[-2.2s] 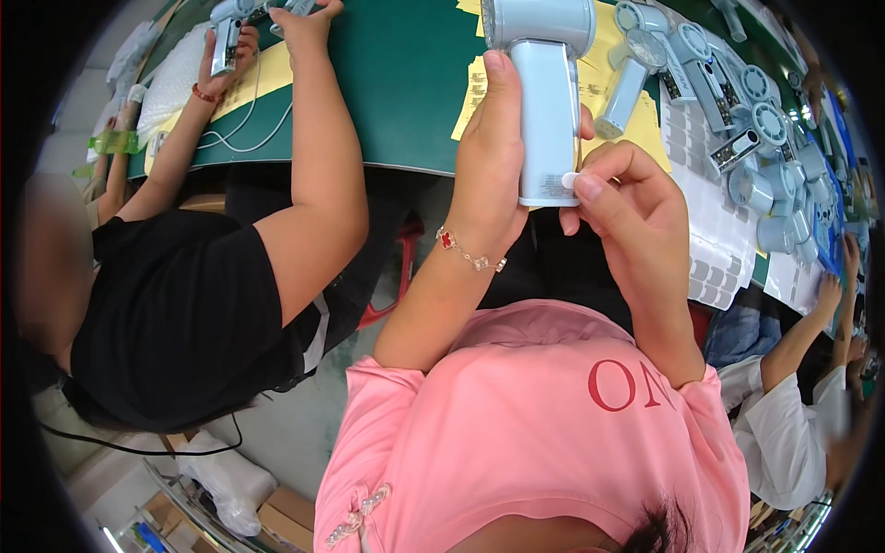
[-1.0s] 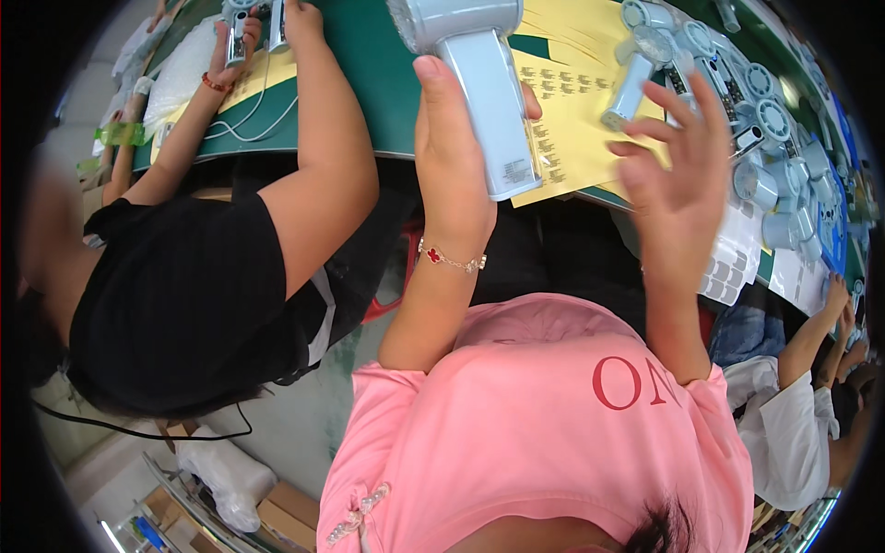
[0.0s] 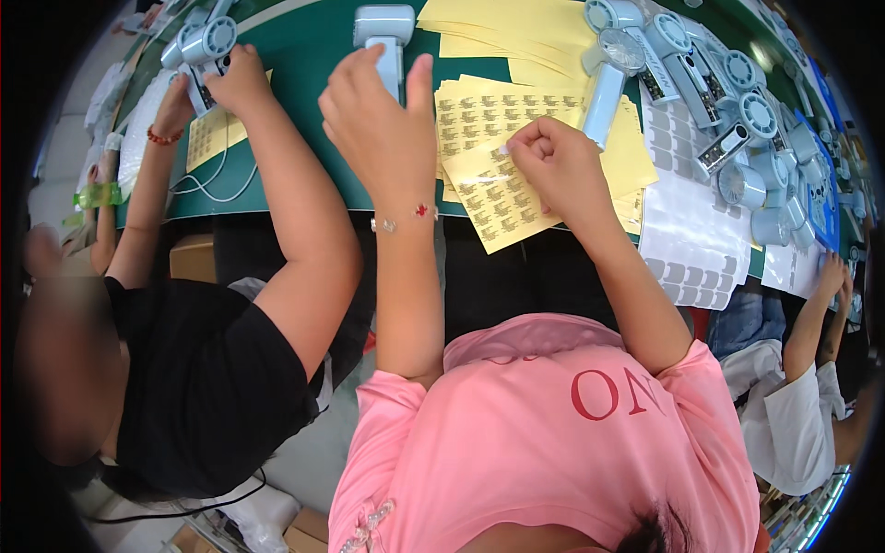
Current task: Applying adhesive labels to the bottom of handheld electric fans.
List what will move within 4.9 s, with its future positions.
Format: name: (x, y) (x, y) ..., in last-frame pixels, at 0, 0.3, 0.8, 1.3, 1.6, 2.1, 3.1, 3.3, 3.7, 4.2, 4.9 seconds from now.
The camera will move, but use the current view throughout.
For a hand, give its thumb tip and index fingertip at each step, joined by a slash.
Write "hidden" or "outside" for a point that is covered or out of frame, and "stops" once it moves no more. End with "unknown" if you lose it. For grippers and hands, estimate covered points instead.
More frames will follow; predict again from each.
light blue handheld fan: (608, 83) (608, 83) (605, 53) (647, 119) (632, 124) (600, 179) (606, 193) (606, 194) (607, 196) (600, 201) (600, 203)
gray adhesive pad: hidden hidden hidden hidden (724, 270) (658, 332) (639, 304) (633, 295) (634, 296) stops
left hand: (424, 62)/(370, 50) (491, 50)/(463, 45) (607, 78)/(563, 62) (610, 62)/(654, 91) (611, 90)/(641, 110) (588, 134)/(613, 143) (572, 144)/(613, 144) (572, 144)/(612, 145) (574, 149)/(614, 147) (570, 153)/(608, 151) (570, 160)/(606, 159)
right hand: (514, 147)/(520, 151) (514, 152)/(526, 130) (727, 276)/(736, 260) (717, 262)/(727, 248) (724, 264)/(729, 255) (671, 335)/(680, 324) unknown

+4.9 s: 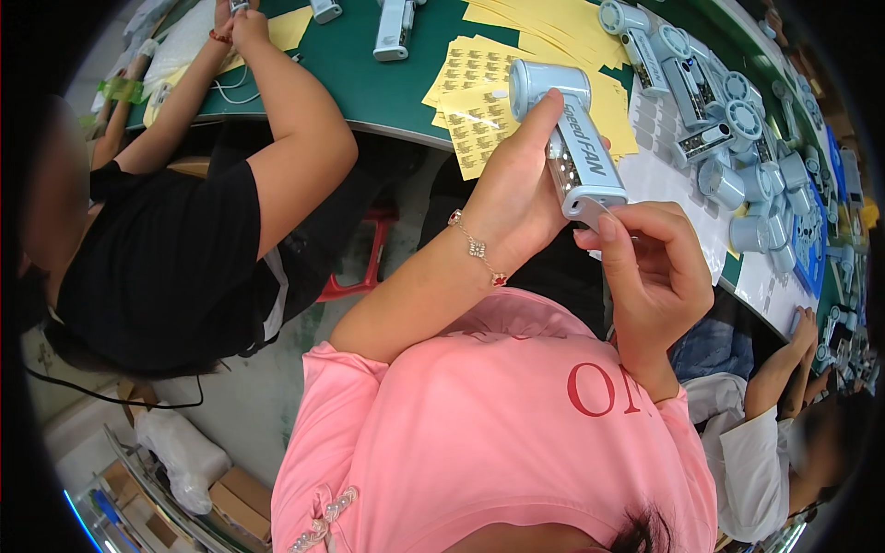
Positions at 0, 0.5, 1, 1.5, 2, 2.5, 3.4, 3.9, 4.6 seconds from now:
light blue handheld fan: (570, 135) (542, 129) (551, 131) outside stops
light blue handheld fan: hidden hidden hidden outside outside (565, 82) (449, 63) (517, 41) hidden
light blue handheld fan: hidden hidden hidden hidden hidden hidden (554, 49) (586, 55) (522, 38)
gray adhesive pad: (592, 213) (601, 206) (559, 204) hidden hidden hidden hidden hidden hidden
left hand: (545, 91)/(583, 105) (514, 89)/(552, 95) (528, 90)/(574, 115) (495, 15)/(457, 2) (540, 31)/outside (549, 67)/(584, 103) (455, 56)/(456, 83) (534, 35)/(494, 54) (467, 22)/(578, 28)
right hand: (604, 219)/(613, 209) (590, 209)/(626, 195) (602, 176)/(574, 143) outside outside (619, 183)/(617, 169) (518, 91)/(532, 69) (599, 127)/(596, 83) (542, 154)/(592, 91)

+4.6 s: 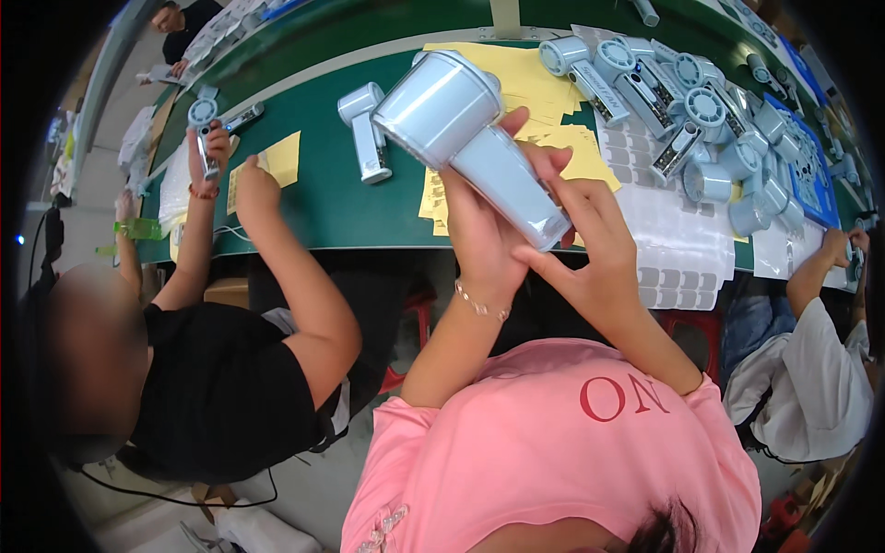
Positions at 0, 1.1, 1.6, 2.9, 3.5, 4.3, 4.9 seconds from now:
light blue handheld fan: (477, 149) (421, 207) (432, 217) (380, 234) (438, 277) (441, 268) (433, 265)
left hand: (427, 154)/(521, 113) (364, 274)/(475, 180) (376, 310)/(486, 190) (345, 282)/(418, 202) (389, 309)/(470, 264) (396, 292)/(481, 258) (384, 292)/(467, 258)
right hand: (530, 246)/(552, 175) (534, 266)/(541, 254) (542, 272)/(545, 252) (554, 364)/(556, 362) (594, 267)/(594, 261) (593, 250)/(596, 245) (558, 300)/(561, 297)

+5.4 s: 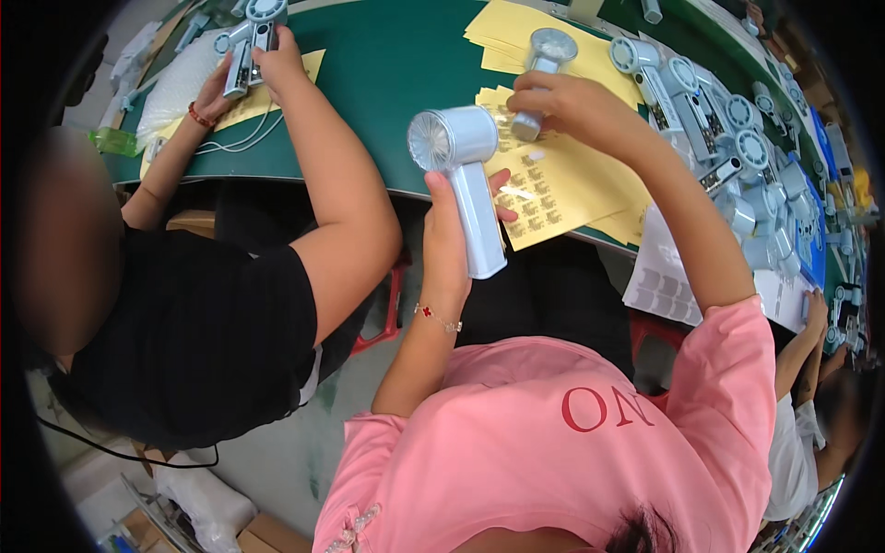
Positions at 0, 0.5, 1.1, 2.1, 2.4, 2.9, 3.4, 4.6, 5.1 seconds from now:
light blue handheld fan: (539, 80) (591, 56) stops
light blue handheld fan: (465, 180) (470, 165) (512, 134) (535, 133) (542, 143) (529, 147) hidden (513, 170) (422, 50)
small white applicator tab: (535, 156) (535, 156) (532, 163) (571, 236) (571, 249) (564, 256) (559, 257) (591, 115) (653, 171)
clear printed label: hidden hidden hidden (554, 243) (554, 255) (546, 260) (541, 261) (533, 288) hidden
left hand: (423, 170)/(490, 167) (438, 155)/(490, 171) (503, 127)/(495, 172) (457, 95)/(575, 143) (462, 97)/(582, 149) (448, 107)/(572, 149) unknown
right hand: (544, 118)/(516, 103) (572, 147)/(569, 136) (540, 168)/(545, 162) (578, 237)/(580, 228) (575, 248)/(583, 239) (569, 258)/(587, 249) (566, 260)/(583, 251) (547, 255)/(609, 125) (641, 201)/(654, 172)

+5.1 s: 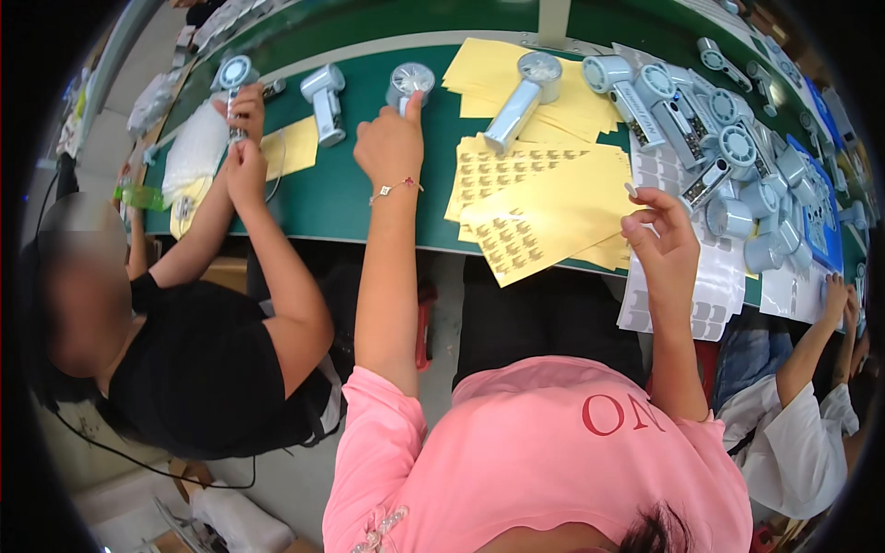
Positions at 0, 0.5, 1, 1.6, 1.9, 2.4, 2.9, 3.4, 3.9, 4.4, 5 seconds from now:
light blue handheld fan: (524, 97) (533, 83) (472, 154) (474, 190) (482, 191) (474, 190) (521, 240) (528, 256) (525, 258) (515, 258) (499, 263)
light blue handheld fan: (407, 102) (394, 115) stops
small white applicator tab: (632, 189) (638, 193) (590, 230) (527, 203) (532, 210) (590, 291) (565, 304) (547, 314) (541, 318) (532, 321) (572, 207)
clear printed label: hidden hidden hidden hidden hidden (576, 300) (552, 311) (536, 322) (530, 325) (522, 329) (511, 333)
left hand: (421, 96)/(395, 123) (542, 116)/(503, 100) (426, 138)/(487, 137) (492, 182)/(483, 191) (504, 184)/(476, 187) (469, 163)/(503, 168) (494, 209)/(538, 212) (508, 217)/(541, 218) (503, 221)/(538, 219) (498, 226)/(530, 225) (468, 228)/(512, 225)
right hand: (625, 221)/(637, 189) (635, 237)/(648, 201) (597, 232)/(600, 225) (531, 199)/(537, 194) (543, 207)/(549, 201) (593, 290)/(596, 281) (573, 304)/(573, 297) (553, 312)/(557, 307) (550, 316)/(553, 311) (536, 321)/(550, 316) (540, 323)/(582, 207)

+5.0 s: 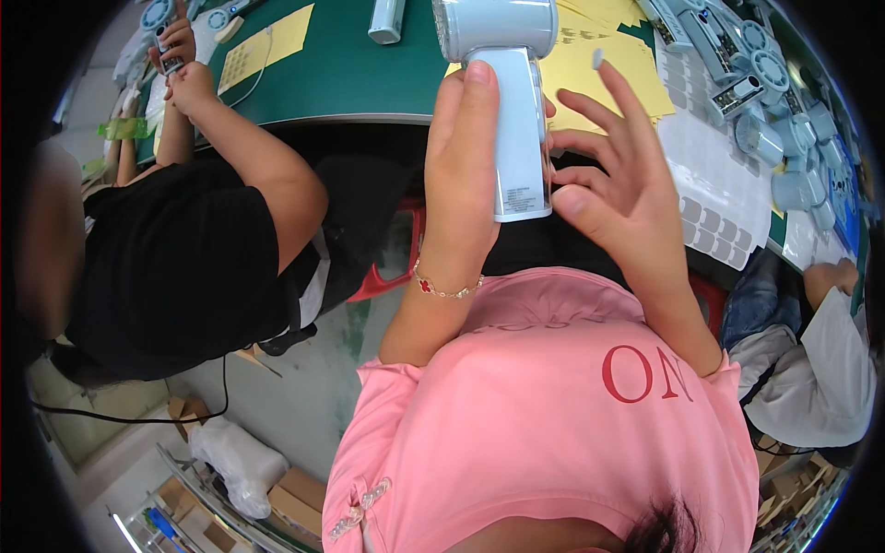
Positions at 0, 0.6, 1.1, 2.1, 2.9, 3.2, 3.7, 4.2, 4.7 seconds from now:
light blue handheld fan: (507, 90) outside outside outside outside hidden hidden hidden hidden
light blue handheld fan: hidden outside outside (507, 13) (499, 25) (508, 28) (518, 13) (551, 32) (550, 41)
small white applicator tab: (597, 58) hidden hidden hidden (550, 99) (560, 108) (589, 134) (579, 144) (575, 153)
clear printed label: hidden hidden hidden hidden hidden hidden (571, 141) (563, 152) (558, 160)
left hand: (469, 60)/(523, 76) outside/(429, 1) (465, 10)/outside (501, 29)/(554, 31) (516, 48)/(498, 69) (526, 51)/(502, 77) outside/(553, 24) (490, 10)/(582, 51) (486, 14)/(579, 52)
right hand: (559, 185)/(608, 71) (701, 86)/(728, 48) unknown

